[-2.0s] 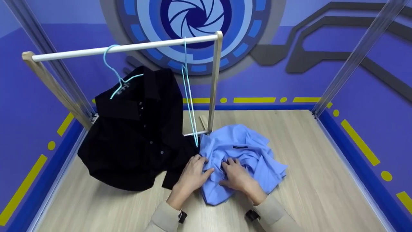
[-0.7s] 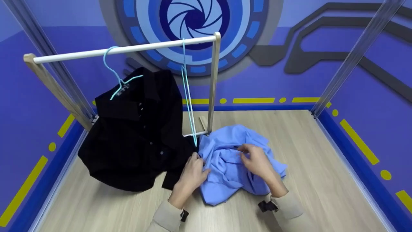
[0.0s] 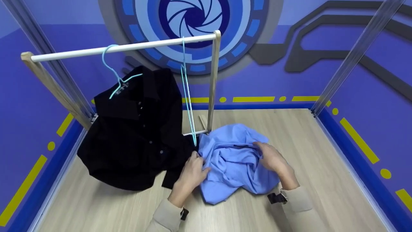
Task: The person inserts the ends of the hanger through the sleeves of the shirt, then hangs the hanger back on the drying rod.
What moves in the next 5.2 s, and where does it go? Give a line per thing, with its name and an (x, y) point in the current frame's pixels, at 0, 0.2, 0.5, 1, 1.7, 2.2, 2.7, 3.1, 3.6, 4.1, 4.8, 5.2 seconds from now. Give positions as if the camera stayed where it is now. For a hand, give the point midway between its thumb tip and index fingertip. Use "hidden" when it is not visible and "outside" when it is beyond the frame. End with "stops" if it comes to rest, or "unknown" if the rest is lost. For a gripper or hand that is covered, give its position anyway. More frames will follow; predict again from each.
left hand: (209, 169) (209, 168) (209, 168) (208, 168) (209, 164) (209, 163) (211, 161) (209, 164) (212, 156) (213, 154) (206, 149) (202, 146)
right hand: (262, 151) (263, 151) (265, 154) (262, 160) (258, 157) (256, 153) (254, 150) (253, 148) (254, 147) (253, 146) (253, 146) (251, 149)

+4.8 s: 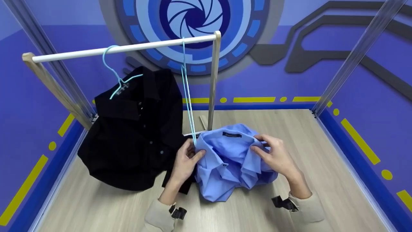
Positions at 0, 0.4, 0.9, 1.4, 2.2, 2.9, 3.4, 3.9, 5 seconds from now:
light blue collared shirt: (233, 160) (231, 161) (229, 161) (228, 161) (228, 160) (227, 158) (227, 159) stops
left hand: (206, 149) (203, 147) (199, 146) (197, 145) (195, 144) (193, 144) (188, 144) stops
right hand: (253, 146) (251, 149) (258, 152) (265, 164) (275, 148) (282, 136) (282, 142) (284, 144) (276, 156)

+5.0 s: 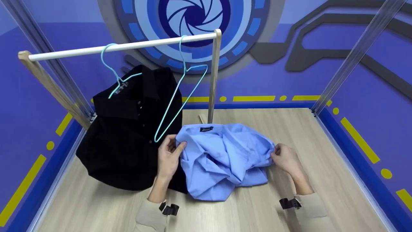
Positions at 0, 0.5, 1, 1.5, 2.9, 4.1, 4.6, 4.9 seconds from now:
light blue collared shirt: (224, 159) (227, 157) (229, 156) (230, 156) (231, 161) stops
left hand: (186, 142) (184, 142) (182, 142) (183, 142) (193, 148) (197, 153) (197, 150) (197, 149)
right hand: (276, 155) (293, 136) (300, 131) (310, 132) (250, 144) (236, 151) (243, 149) (247, 146)

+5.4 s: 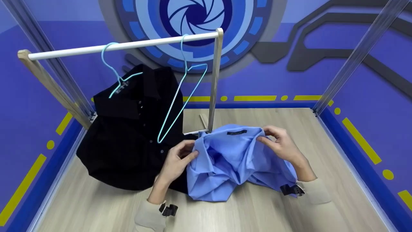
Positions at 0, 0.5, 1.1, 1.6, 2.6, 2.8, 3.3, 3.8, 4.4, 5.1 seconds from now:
left hand: (200, 150) (196, 155) (200, 161) (187, 155) (174, 142) (173, 143) (177, 145) (196, 148) (204, 146) (204, 146)
right hand: (259, 139) (270, 132) (275, 129) (278, 125) (280, 124) (278, 125) (273, 127) (266, 131) (260, 136) (259, 141)

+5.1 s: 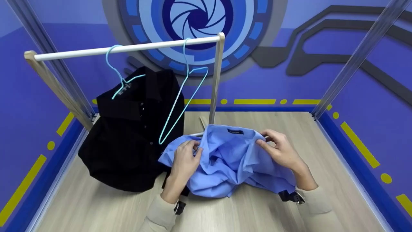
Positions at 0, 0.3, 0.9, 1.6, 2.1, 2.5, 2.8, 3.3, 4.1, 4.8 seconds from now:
left hand: (204, 148) (201, 148) (198, 145) (197, 143) (196, 142) (194, 141) stops
right hand: (259, 143) (261, 141) (263, 137) (260, 138) (263, 134) (267, 131) (266, 132) (267, 140) (261, 152) (265, 143)

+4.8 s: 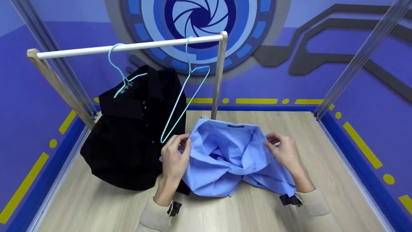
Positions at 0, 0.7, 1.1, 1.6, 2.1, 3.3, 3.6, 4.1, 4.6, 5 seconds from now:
left hand: (193, 140) (193, 142) (191, 143) (173, 140) (154, 130) (171, 122) (174, 122) stops

